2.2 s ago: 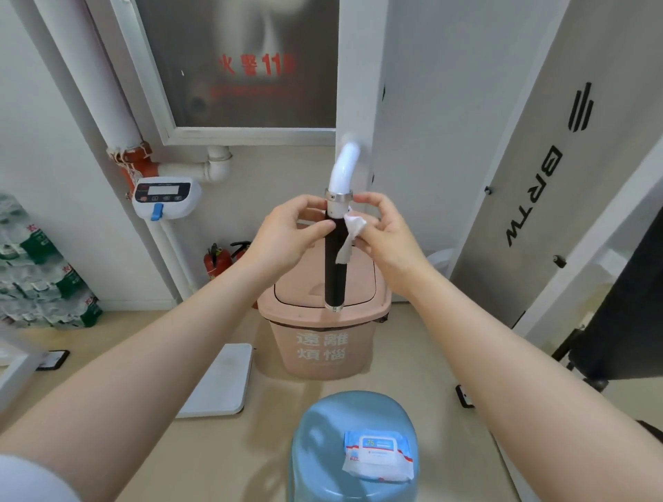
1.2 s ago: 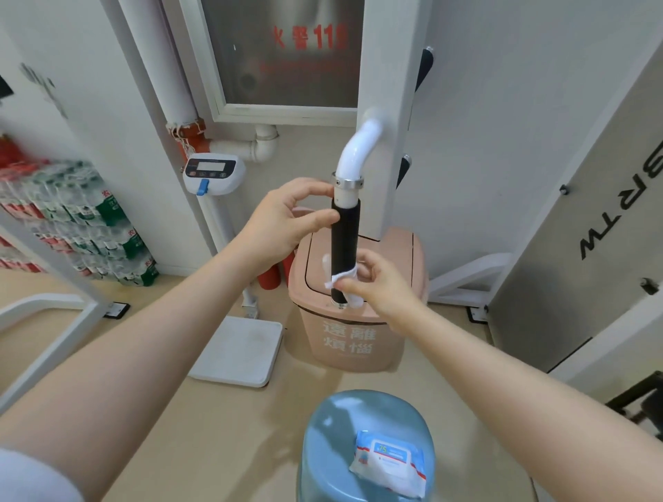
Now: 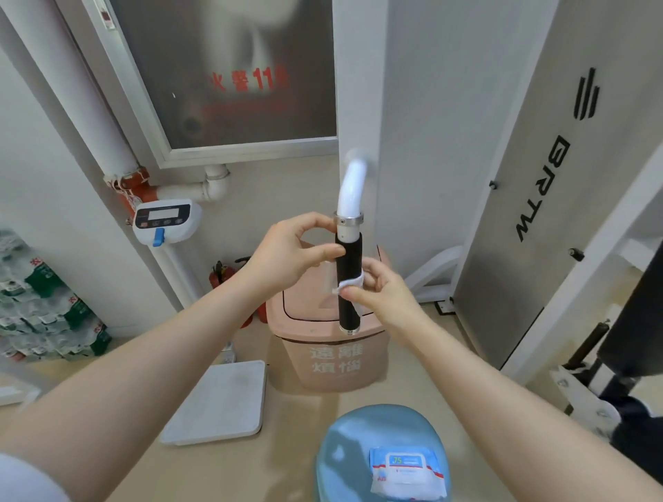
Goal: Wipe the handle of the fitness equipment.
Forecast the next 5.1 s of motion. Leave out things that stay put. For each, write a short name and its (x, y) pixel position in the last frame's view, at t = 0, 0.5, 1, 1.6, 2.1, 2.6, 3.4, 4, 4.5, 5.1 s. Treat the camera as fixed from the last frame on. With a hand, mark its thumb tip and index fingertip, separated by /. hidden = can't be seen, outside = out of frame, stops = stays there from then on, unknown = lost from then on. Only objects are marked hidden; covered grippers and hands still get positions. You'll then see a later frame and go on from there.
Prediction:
white wet wipe: (351, 285) (356, 275) (331, 246) (376, 257) (363, 237) (350, 285) (375, 246) (376, 245) (370, 248) (363, 299)
left hand: (344, 248)/(346, 230) (346, 245)/(347, 230) (289, 226)/(320, 242) (305, 257)/(327, 269) (328, 237)/(346, 228) (337, 239)/(351, 228) (351, 250)/(355, 239) (351, 250)/(351, 246) (350, 249)/(346, 241) (348, 251)/(343, 243)
right hand: (341, 295)/(341, 269) (336, 278)/(352, 250) (338, 276)/(322, 265) (384, 294)/(375, 280) (376, 271)/(349, 259) (367, 308)/(351, 306) (381, 223)/(364, 220) (391, 214)/(382, 212) (367, 253)/(354, 230) (356, 291)/(335, 297)

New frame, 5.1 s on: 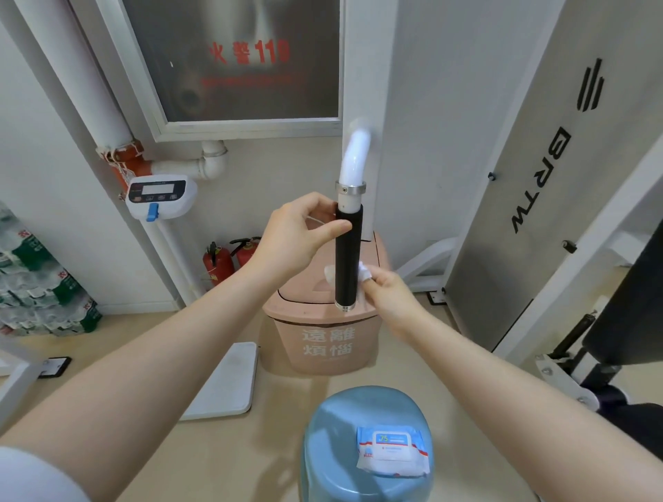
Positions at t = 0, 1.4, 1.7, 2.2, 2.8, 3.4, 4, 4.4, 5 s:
white wet wipe: (359, 273) (322, 234) (343, 302) (374, 295) (371, 265) (389, 159) (343, 178) (351, 193) (346, 179)
left hand: (348, 222)/(343, 214) (313, 226)/(334, 210) (312, 234)/(335, 216) (354, 205)/(351, 183) (360, 214)/(324, 172) (362, 213)/(371, 154) (351, 196)/(354, 154) (351, 184)/(357, 151) (353, 175)/(360, 151)
right hand: (353, 265)/(332, 270) (342, 248)/(327, 243) (366, 320)/(361, 320) (383, 276)/(372, 273) (386, 262)/(371, 265) (400, 158)/(389, 160) (358, 197)/(335, 190) (367, 189)/(337, 194) (351, 181)/(338, 185)

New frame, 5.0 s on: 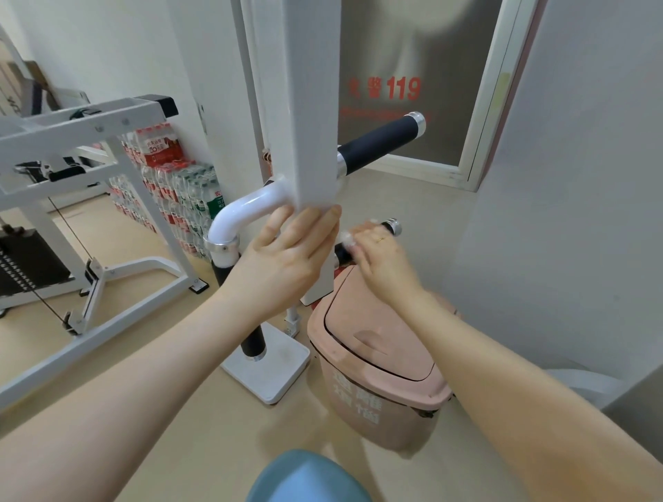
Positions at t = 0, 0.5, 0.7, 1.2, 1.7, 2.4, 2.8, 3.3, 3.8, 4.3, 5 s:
white wet wipe: (352, 238) (356, 244) (404, 228) (373, 254) (359, 265) (351, 240) (416, 172) (376, 139) (392, 123) (353, 137) (375, 132)
left hand: (307, 239)/(327, 215) (312, 242)/(331, 220) (312, 242)/(333, 223) (312, 238)/(331, 220) (319, 244)/(337, 225) (318, 243)/(332, 228) (319, 198)/(336, 188) (316, 174)/(332, 129) (306, 168)/(325, 131) (308, 170)/(325, 133) (306, 166)/(322, 137)
right hand: (351, 243)/(346, 241) (372, 246)/(361, 242) (420, 242)/(401, 234) (371, 265)/(365, 252) (365, 259)/(349, 276) (355, 272)/(339, 244) (430, 191)/(418, 171) (410, 163)/(395, 121) (407, 140)/(406, 132) (369, 178)/(345, 147) (397, 153)/(377, 137)

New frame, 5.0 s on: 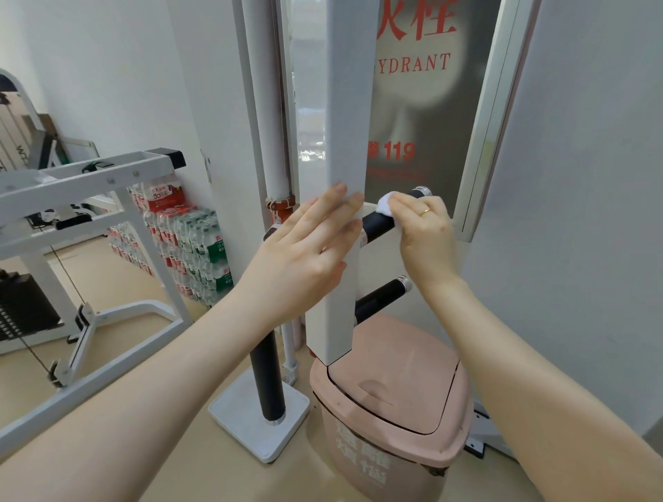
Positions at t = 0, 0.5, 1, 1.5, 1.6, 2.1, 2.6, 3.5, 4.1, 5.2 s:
white wet wipe: (386, 204) (382, 209) (377, 209) (373, 213) (386, 206) (412, 215) (437, 224) (419, 220) (385, 238) (394, 229)
right hand: (406, 221)/(388, 208) (403, 217)/(388, 208) (388, 215)/(375, 215) (387, 218)/(370, 217) (398, 214)/(383, 206) (382, 223)/(361, 220) (442, 226)/(440, 217) (409, 224)/(407, 208) (374, 239)/(374, 227) (388, 229)/(394, 225)

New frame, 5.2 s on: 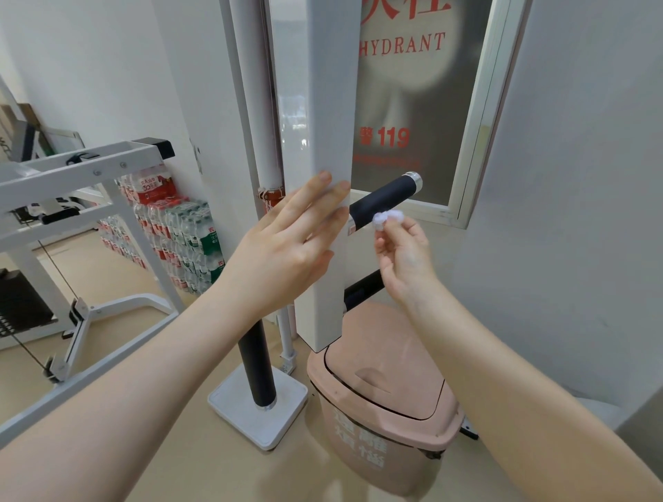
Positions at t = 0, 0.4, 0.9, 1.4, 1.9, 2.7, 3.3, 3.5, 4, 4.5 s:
white wet wipe: (387, 218) (393, 188) (395, 179) (394, 212) (405, 192) (402, 262) hidden hidden hidden hidden
left hand: (323, 234)/(334, 207) (321, 234)/(331, 206) (323, 234)/(333, 208) (323, 236)/(336, 209) (321, 236)/(334, 209) (328, 273)/(340, 246) unknown
right hand: (382, 218)/(388, 214) (393, 187)/(390, 184) (408, 175)/(391, 173) (390, 220)/(391, 208) (420, 183)/(404, 172) (407, 243)/(386, 240) unknown

